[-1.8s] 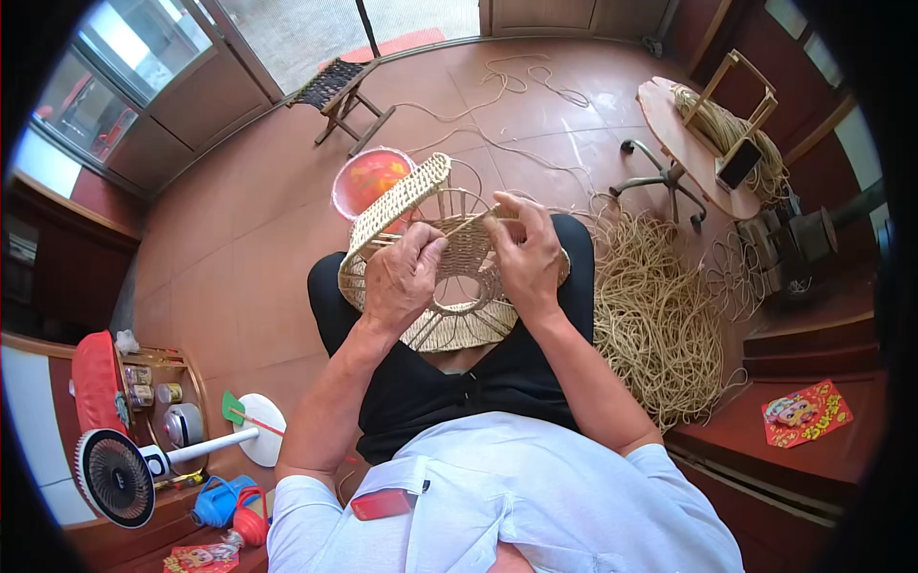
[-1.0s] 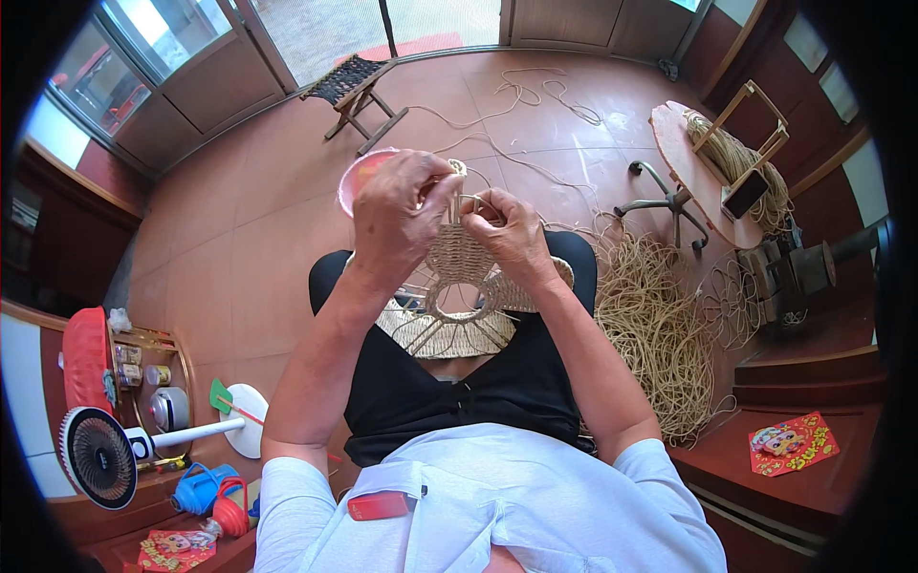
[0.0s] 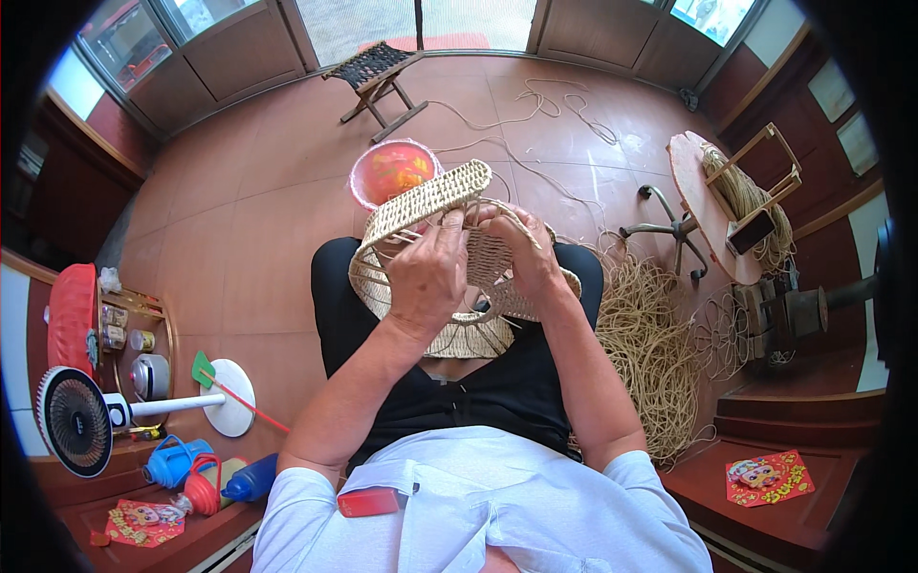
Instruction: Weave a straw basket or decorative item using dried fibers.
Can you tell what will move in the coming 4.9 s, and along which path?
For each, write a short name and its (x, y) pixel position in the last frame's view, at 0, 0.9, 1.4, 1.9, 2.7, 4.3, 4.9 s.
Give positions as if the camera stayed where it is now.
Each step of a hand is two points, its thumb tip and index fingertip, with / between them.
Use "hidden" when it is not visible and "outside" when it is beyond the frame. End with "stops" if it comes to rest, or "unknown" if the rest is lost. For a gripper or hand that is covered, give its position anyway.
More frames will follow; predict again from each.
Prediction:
short straw weaving strand: (473, 209) (445, 221) (424, 215) (423, 215) hidden hidden hidden
left hand: (464, 236)/(460, 213) (388, 209)/(404, 231) (387, 206)/(408, 218) (380, 203)/(401, 202) (436, 241)/(435, 210) (433, 210)/(446, 196) (434, 213)/(440, 200)
right hand: (488, 222)/(476, 217) (488, 225)/(491, 202) (453, 218)/(460, 211) (449, 212)/(459, 216) (445, 216)/(459, 222) (469, 217)/(469, 200) (460, 240)/(469, 238)

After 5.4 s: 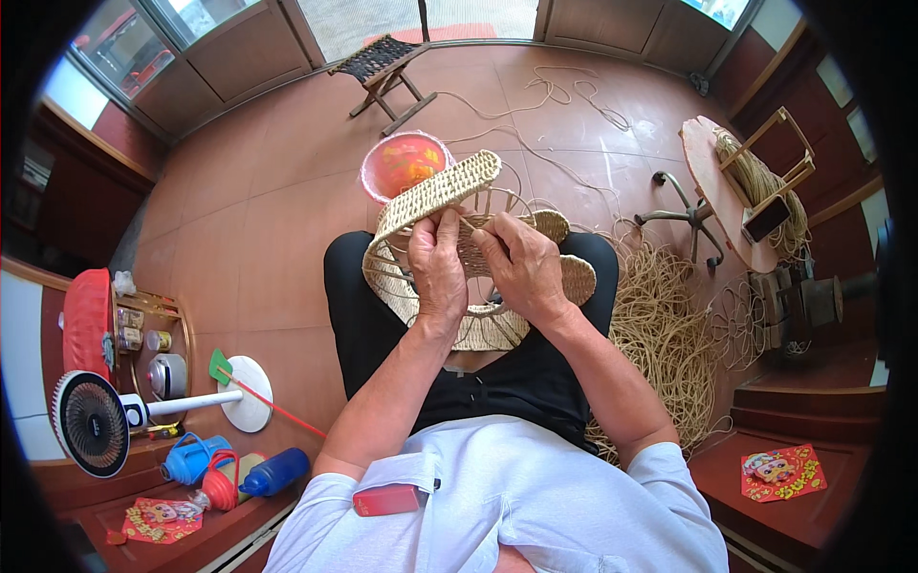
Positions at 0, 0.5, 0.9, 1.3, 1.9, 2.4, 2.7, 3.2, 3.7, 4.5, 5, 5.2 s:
partly woven straw basket frame: (462, 262) (467, 258) (460, 260) (458, 261) (458, 255) (460, 253) (461, 254) (460, 255) (473, 251) (479, 252) stops
short straw weaving strand: (469, 223) (468, 229) (433, 243) hidden hidden hidden hidden hidden (472, 220) (503, 206) (505, 199) (506, 197)
left hand: (447, 208)/(460, 210) (453, 226)/(452, 213) (446, 222)/(452, 221) (430, 218)/(449, 221) (449, 240)/(442, 212) (447, 222)/(455, 204) (436, 209)/(447, 198) (440, 209)/(449, 197) (445, 230)/(451, 213) (475, 217)/(486, 209) (489, 212)/(489, 207) (489, 215)/(491, 208)
right hand: (477, 235)/(492, 240) (479, 247)/(487, 255) (471, 232)/(472, 228) (451, 221)/(461, 222) (452, 212)/(464, 221) (474, 221)/(476, 208) (474, 220)/(479, 216) (474, 225)/(480, 223) (498, 232)/(508, 233) (522, 207)/(525, 199) (510, 221)/(513, 199) (510, 221)/(512, 197)

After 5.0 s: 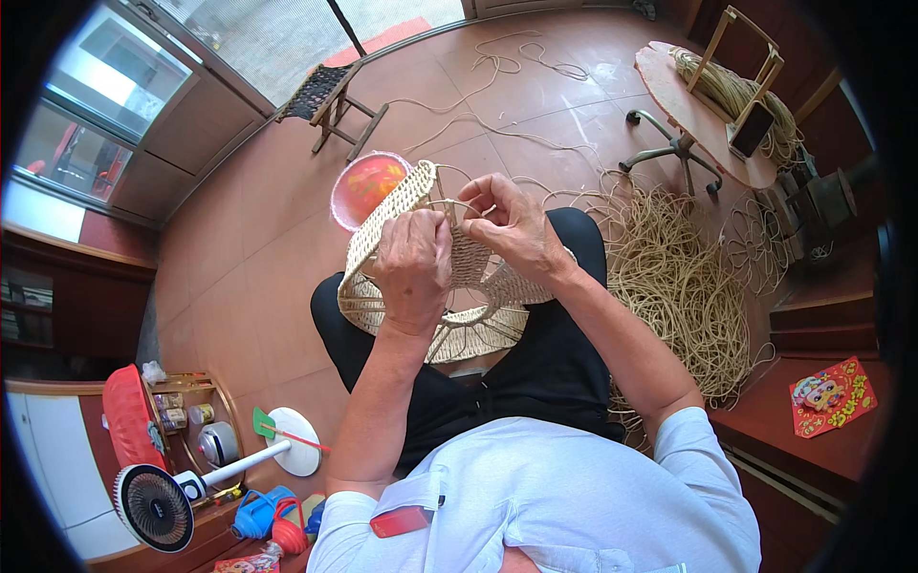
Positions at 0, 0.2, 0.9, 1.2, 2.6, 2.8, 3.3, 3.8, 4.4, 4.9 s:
partly woven straw basket frame: (448, 268) (449, 267) (450, 270) (453, 270) (447, 269) (448, 270) (443, 273) (435, 271) (433, 240) (447, 274)
left hand: (444, 223)/(440, 219) (444, 226)/(442, 219) (446, 231)/(445, 222) (453, 230)/(445, 225) (440, 236)/(443, 221) (438, 242)/(444, 223) (352, 257)/(355, 250) (343, 317)/(334, 304) (333, 285)/(327, 269) (351, 236)/(354, 213)
right hand: (468, 225)/(467, 200) (468, 225)/(465, 199) (467, 226)/(457, 189) (465, 226)/(459, 189) (469, 225)/(470, 218) (472, 226)/(475, 224) (473, 216)/(474, 220) (496, 238)/(504, 231) (498, 229)/(519, 237) (493, 328)/(511, 301)

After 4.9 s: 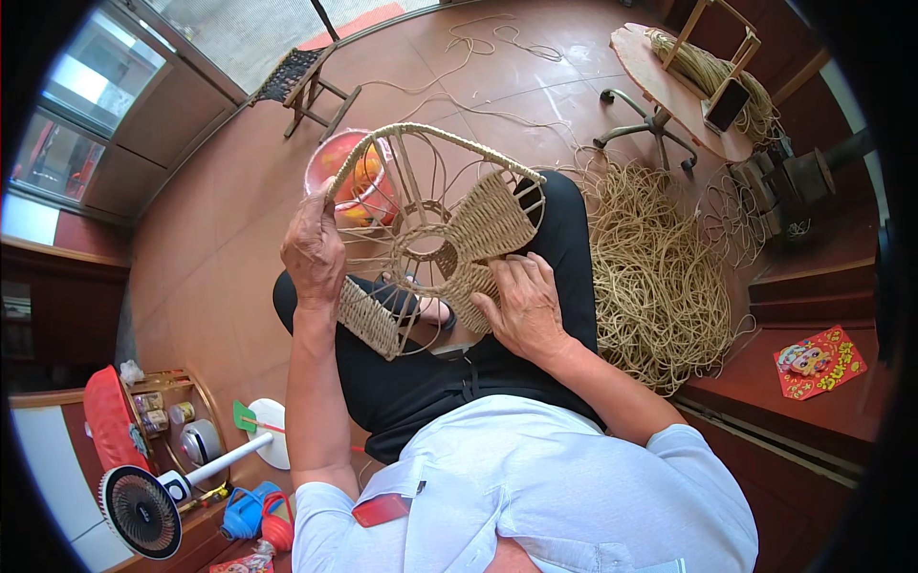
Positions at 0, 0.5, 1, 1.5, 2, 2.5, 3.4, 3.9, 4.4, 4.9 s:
partly woven straw basket frame: (427, 241) (432, 230) (437, 239) (434, 239) (411, 230) (399, 228) (426, 223) stops
long straw cord: hidden hidden hidden hidden hidden hidden hidden (578, 304) (547, 313) (603, 244)
left hand: (329, 203)/(332, 179) (330, 200)/(329, 178) (336, 238)/(336, 205) (333, 228)/(332, 197) (323, 218)/(317, 194) (318, 221)/(302, 202) (462, 272)/(470, 242) (480, 344)/(491, 331) (156, 317)/(156, 301) (230, 271)/(224, 250)
right hand: (477, 295)/(493, 267) (473, 292)/(489, 256) (482, 318)/(496, 284) (483, 305)/(494, 274) (479, 297)/(494, 266) (618, 295)/(624, 291) (590, 305)/(594, 305) (527, 313)/(498, 327) (734, 259)/(734, 273) (714, 240)/(710, 234)

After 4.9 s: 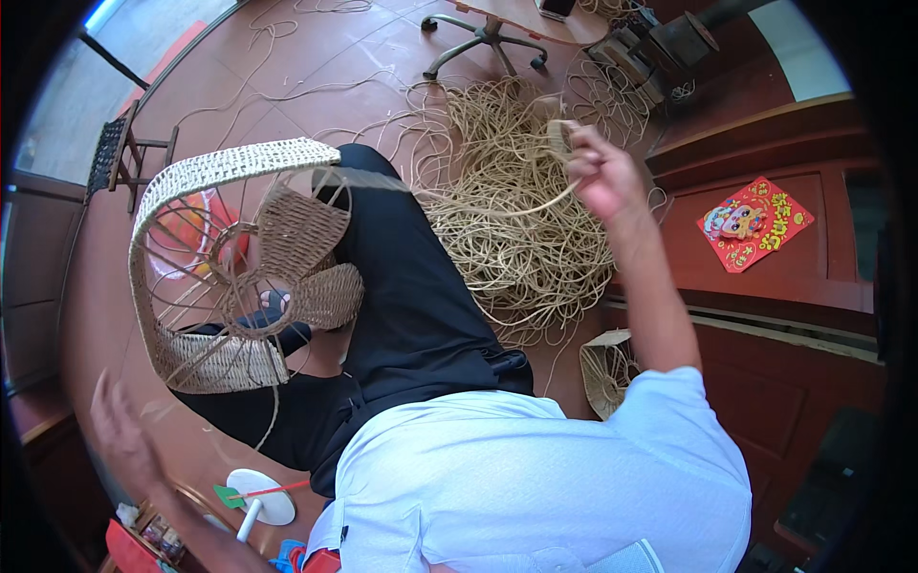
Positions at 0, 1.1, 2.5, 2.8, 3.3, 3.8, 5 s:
long straw cord: (430, 198) (298, 328) (150, 533) (232, 461) (282, 457) (272, 433) (311, 445)
left hand: (123, 399)/(110, 382) (136, 456)/(141, 448) unknown
right hand: (583, 132)/(575, 127) (568, 150)/(557, 153) (391, 266)/(391, 259) (442, 206)/(430, 203) (473, 160)/(460, 157) (484, 142)/(472, 144) (491, 180)/(487, 182)

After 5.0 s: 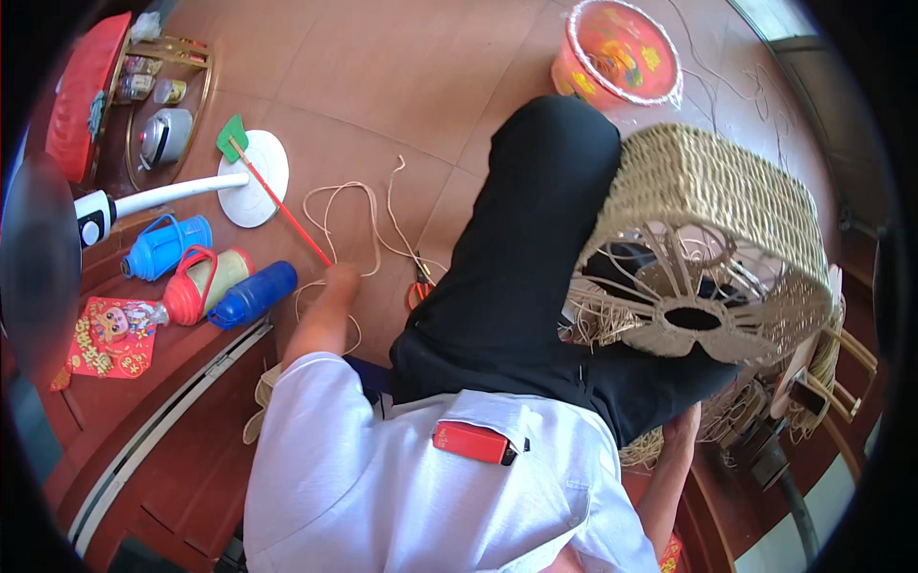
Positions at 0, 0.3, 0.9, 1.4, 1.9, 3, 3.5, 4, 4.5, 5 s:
long straw cord: (351, 222) hidden hidden hidden hidden (366, 256) (366, 256) (366, 256) hidden hidden
long straw cord: hidden hidden hidden (687, 354) (702, 438) (566, 284) (764, 347) (570, 287) hidden hidden
left hand: (359, 273)/(359, 273) (375, 259)/(384, 253) (364, 153)/(367, 144) (717, 296)/(728, 288) (654, 447)/(669, 433) outside (616, 442)/(669, 392) (279, 94)/(297, 116) (267, 277)/(255, 280) (302, 181)/(307, 192)
right hand: (694, 384)/(686, 371) (650, 360)/(647, 350) (643, 347)/(643, 343) (685, 375)/(679, 367) (718, 450)/(703, 450) (712, 475)/(711, 472) (659, 436)/(666, 412) (671, 431)/(657, 408) (671, 376)/(669, 371) (639, 383)/(641, 379)

